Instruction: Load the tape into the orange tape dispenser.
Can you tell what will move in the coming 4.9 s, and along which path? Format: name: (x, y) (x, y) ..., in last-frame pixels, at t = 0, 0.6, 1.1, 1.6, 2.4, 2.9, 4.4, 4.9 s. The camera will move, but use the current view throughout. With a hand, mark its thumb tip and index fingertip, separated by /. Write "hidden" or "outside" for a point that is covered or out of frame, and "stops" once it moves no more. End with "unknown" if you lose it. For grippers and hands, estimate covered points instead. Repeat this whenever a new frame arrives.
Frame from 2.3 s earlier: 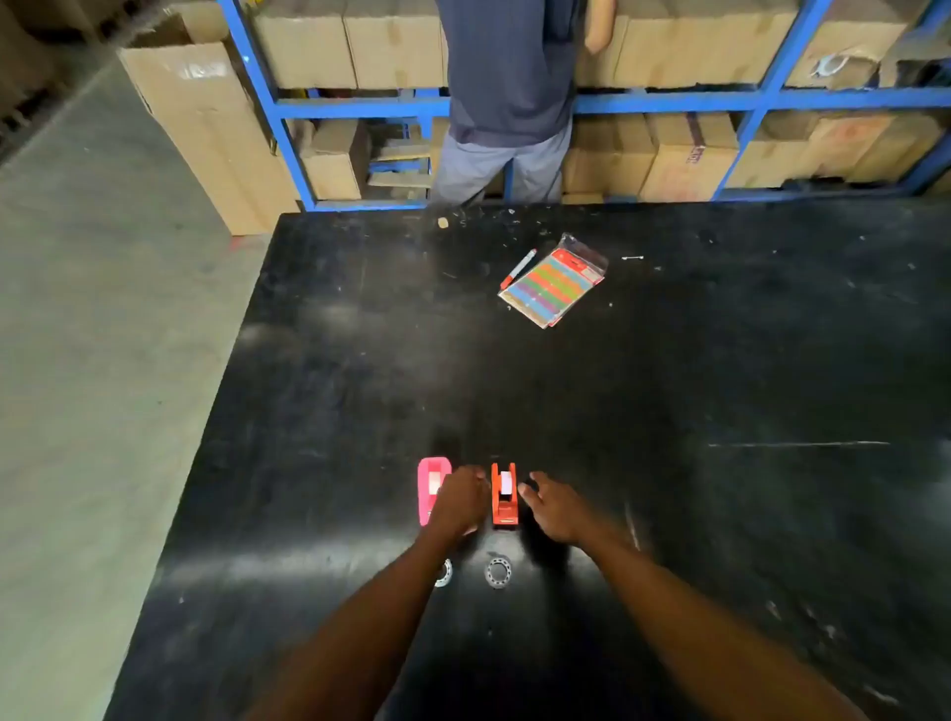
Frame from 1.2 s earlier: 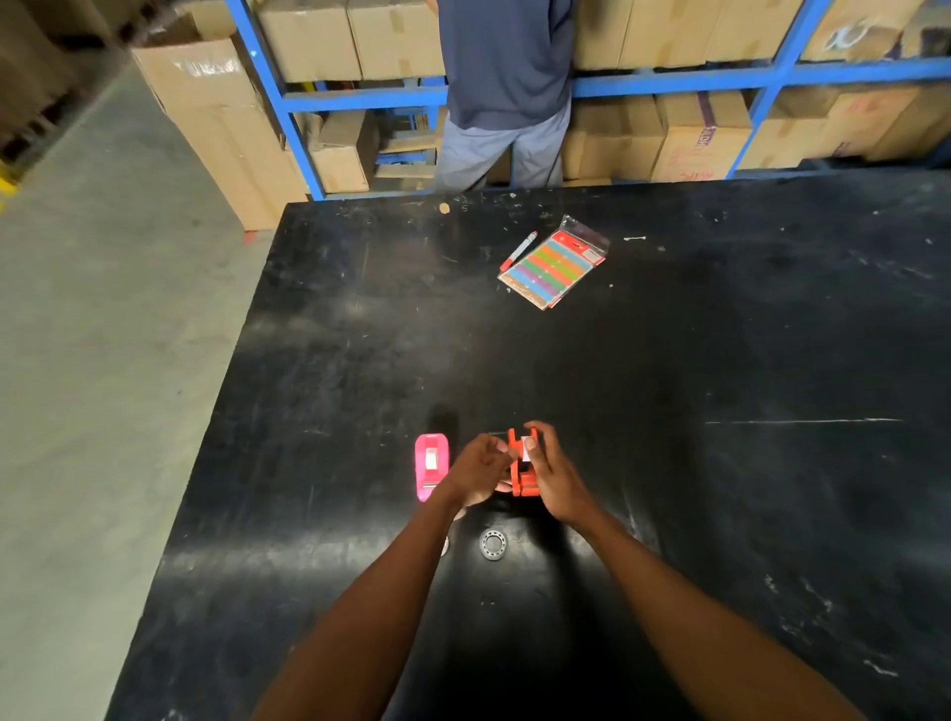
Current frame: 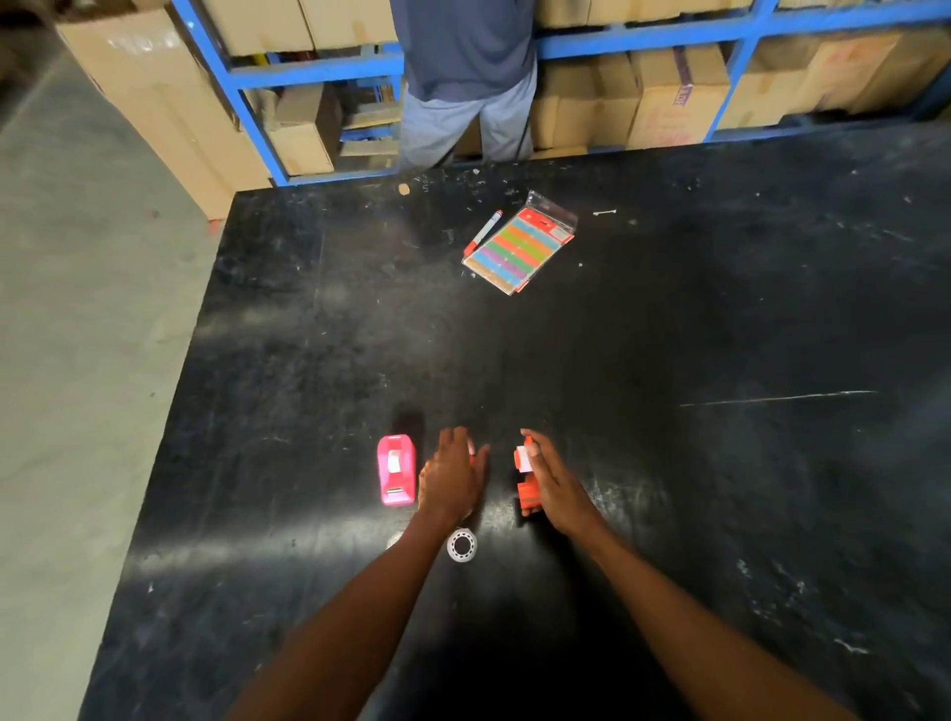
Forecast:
orange tape dispenser body: (529, 479) (556, 475) (563, 489) (540, 500) (500, 546) (505, 524) (522, 485) (520, 481)
orange dispenser side cover: (470, 458) (458, 479) (458, 479) (458, 479) (458, 479) (458, 479) (463, 471) (466, 471)
white tape roll: (523, 458) (513, 469) (532, 539) stops
clear tape roll: (462, 544) (462, 544) (462, 544) (462, 544) (478, 527) (487, 505) (517, 465) (515, 462)
left hand: (487, 447)/(470, 446) (517, 473)/(511, 464) (531, 547)/(538, 526) (487, 571)/(473, 517) (505, 536)/(488, 512) (496, 524)/(491, 495) (464, 472)/(452, 461) (480, 470)/(455, 456)
right hand: (533, 444)/(522, 432) (560, 443)/(548, 427) (573, 460)/(562, 440) (548, 471)/(536, 453) (493, 519)/(488, 494) (502, 500)/(498, 472) (530, 462)/(515, 438) (527, 456)/(514, 434)

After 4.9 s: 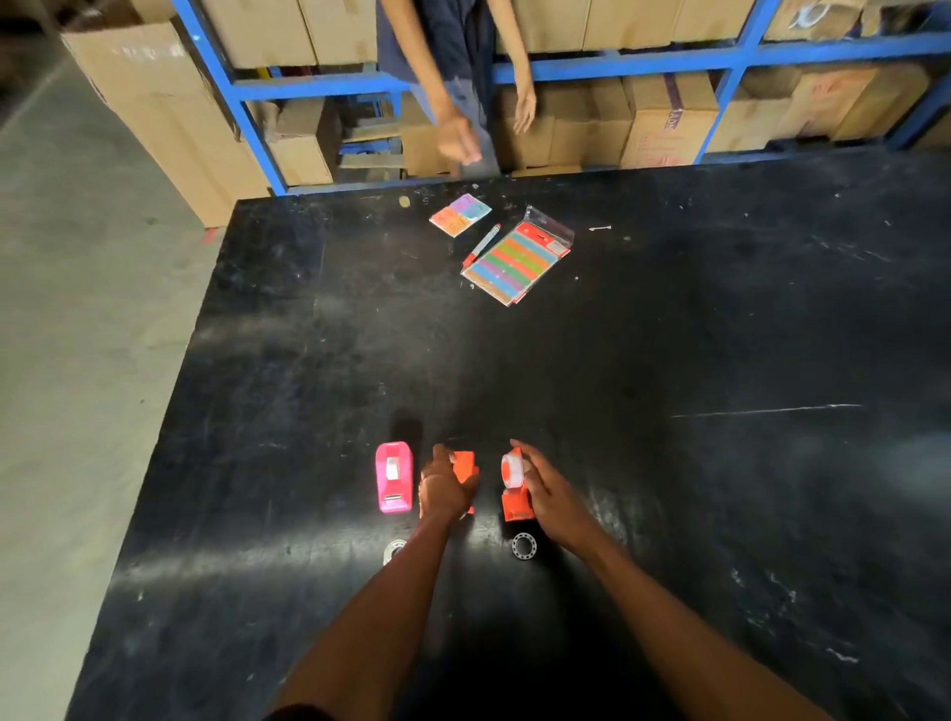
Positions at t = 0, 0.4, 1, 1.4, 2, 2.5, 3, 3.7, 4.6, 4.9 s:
orange tape dispenser body: (519, 488) (519, 478) (506, 477) (489, 479) (478, 483) (473, 484) (473, 486) (462, 480) (460, 470) (473, 483)
orange dispenser side cover: (464, 479) (494, 477) (485, 482) (475, 483) (466, 486) (458, 487) (459, 489) (447, 483) (446, 473) (459, 484)
clear tape roll: (513, 470) (515, 462) (500, 460) (486, 460) (474, 466) (470, 468) (470, 473) (458, 466) (455, 457) (471, 470)
left hand: (477, 477)/(452, 463) (500, 472)/(490, 447) (490, 471)/(489, 451) (476, 474)/(476, 453) (475, 475)/(471, 454) (467, 480)/(465, 453) (464, 484)/(468, 457) (456, 471)/(464, 455) (449, 469)/(453, 446) (462, 483)/(462, 455)
right hand: (526, 464)/(512, 442) (525, 457)/(514, 438) (510, 453)/(498, 435) (497, 452)/(483, 438) (487, 455)/(474, 437) (480, 472)/(466, 445) (469, 455)/(466, 458) (467, 470)/(465, 473) (476, 511)/(482, 515) (493, 476)/(475, 475)

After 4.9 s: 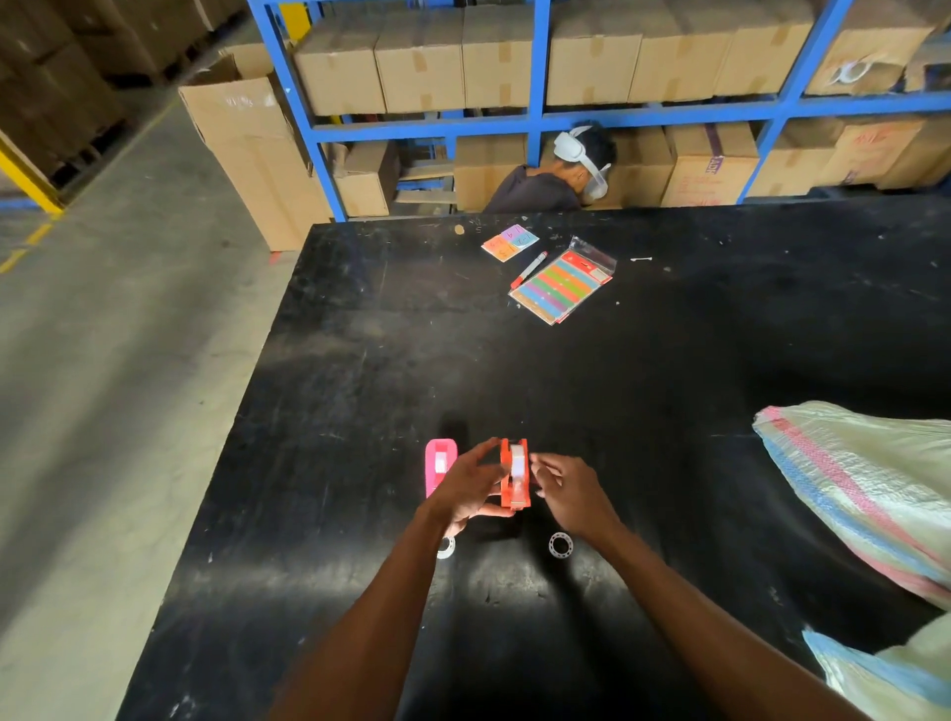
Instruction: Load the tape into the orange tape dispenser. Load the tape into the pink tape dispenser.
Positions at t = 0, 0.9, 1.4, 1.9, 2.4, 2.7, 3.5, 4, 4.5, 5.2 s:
white tape roll: (440, 462) (440, 462) (440, 462) (440, 462) (440, 462) (439, 458) (440, 451) (432, 451) (426, 430) (453, 479)
pink tape dispenser: (440, 468) (440, 468) (440, 468) (453, 453) (438, 469) stops
small clear tape spindle: hidden hidden hidden hidden hidden hidden hidden (424, 452) (416, 433) (417, 459)
left hand: (509, 471)/(510, 447) (502, 466)/(514, 463) (500, 466)/(504, 459) (458, 447)/(471, 434) (443, 513)/(428, 433) (444, 496)/(428, 432) (442, 495)/(430, 431) (426, 454)/(435, 443) (414, 437)/(421, 433) (416, 468)/(417, 461)
right hand: (537, 467)/(521, 465) (513, 465)/(503, 455) (514, 464)/(501, 458) (512, 442)/(509, 436) (445, 467)/(441, 443) (439, 460)/(438, 443) (440, 458)/(441, 440) (433, 459)/(432, 439) (422, 440)/(425, 436) (449, 492)/(462, 489)

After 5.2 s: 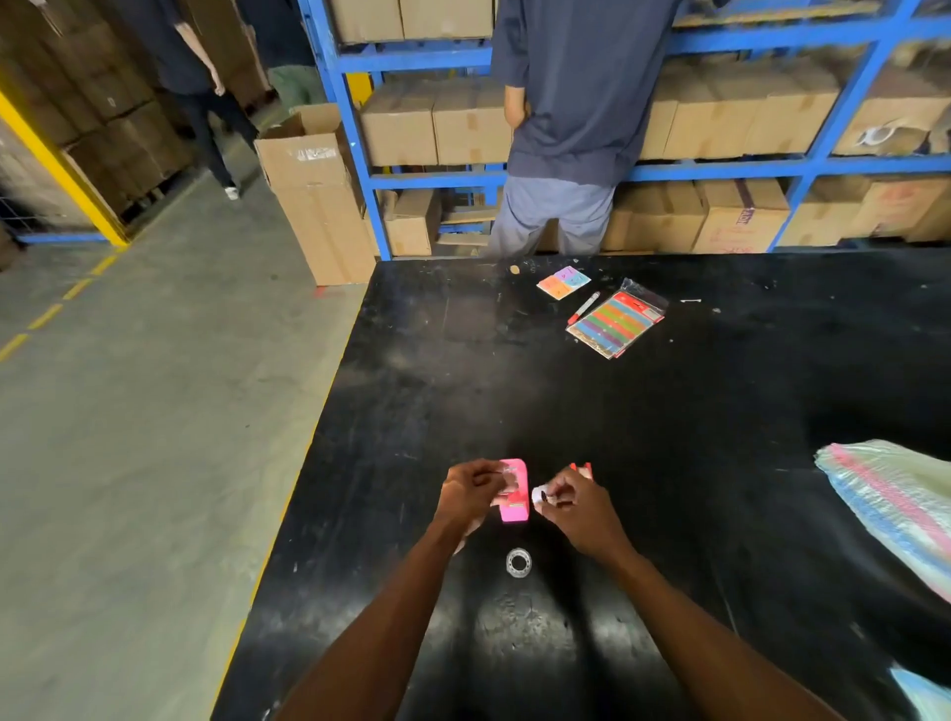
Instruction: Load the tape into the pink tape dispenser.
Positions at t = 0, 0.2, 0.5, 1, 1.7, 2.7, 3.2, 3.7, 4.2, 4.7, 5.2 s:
white tape roll: (541, 497) (556, 557) (556, 561) (557, 566) (557, 574) stops
clear tape roll: (519, 562) (519, 562) (519, 562) (508, 529) (518, 506) (515, 494) (510, 473) stops
small clear tape spindle: (507, 476) (498, 476) (484, 482) (486, 491) (508, 505) (509, 493) hidden hidden hidden hidden hidden
left hand: (508, 484)/(506, 478) (499, 482)/(499, 476) (489, 489)/(488, 483) (485, 497)/(487, 490) (508, 513)/(510, 503) (497, 497)/(501, 494) (515, 516)/(500, 455) stops
right hand: (539, 508)/(552, 505) (552, 563)/(552, 549) (526, 586)/(534, 541) (503, 542)/(506, 520) (520, 524)/(520, 492) (516, 508)/(515, 480) (511, 483)/(511, 460) (516, 478)/(512, 462) (511, 482)/(507, 465) (514, 469)/(513, 472) (516, 469)/(516, 473)

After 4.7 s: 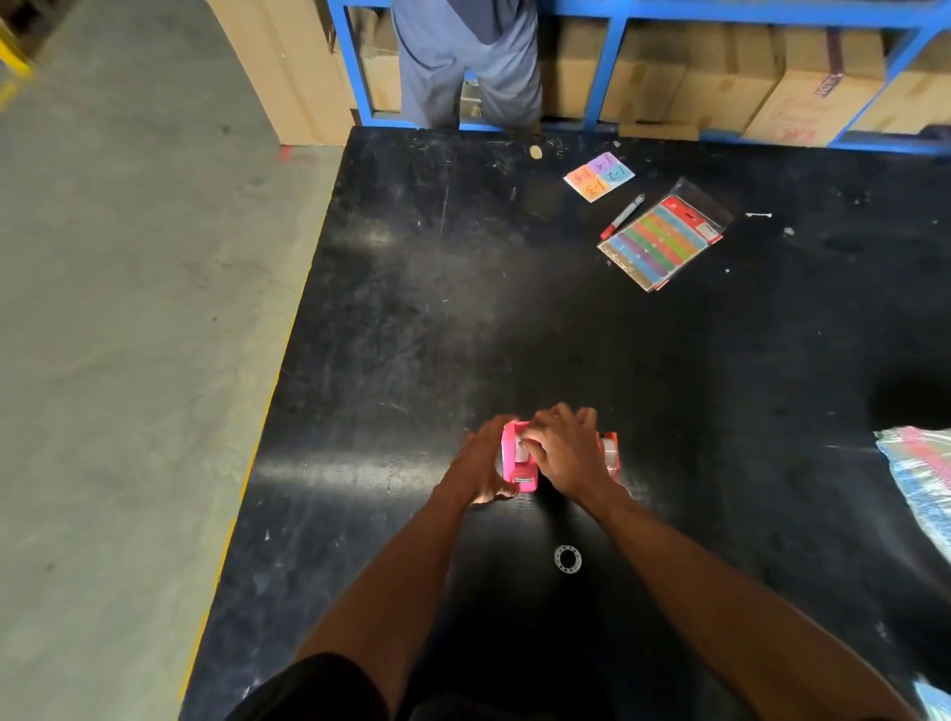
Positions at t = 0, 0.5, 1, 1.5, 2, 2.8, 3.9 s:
white tape roll: (656, 558) (656, 558) (656, 558) (656, 558) (656, 558) (635, 573) (532, 549)
white tape roll: (568, 559) (568, 559) (568, 559) (568, 559) (568, 559) hidden (459, 548)
left hand: (519, 500)/(514, 420) (521, 498)/(514, 420) (523, 499)/(511, 421) (526, 498)/(512, 420) (506, 487)/(508, 416) (558, 575)/(565, 568) (479, 571)/(465, 550)
right hand: (526, 442)/(524, 442) (530, 443)/(529, 445) (530, 493)/(532, 493) (531, 503)/(523, 495) (572, 547)/(572, 543) (630, 584)/(632, 565) (527, 560)/(533, 546)

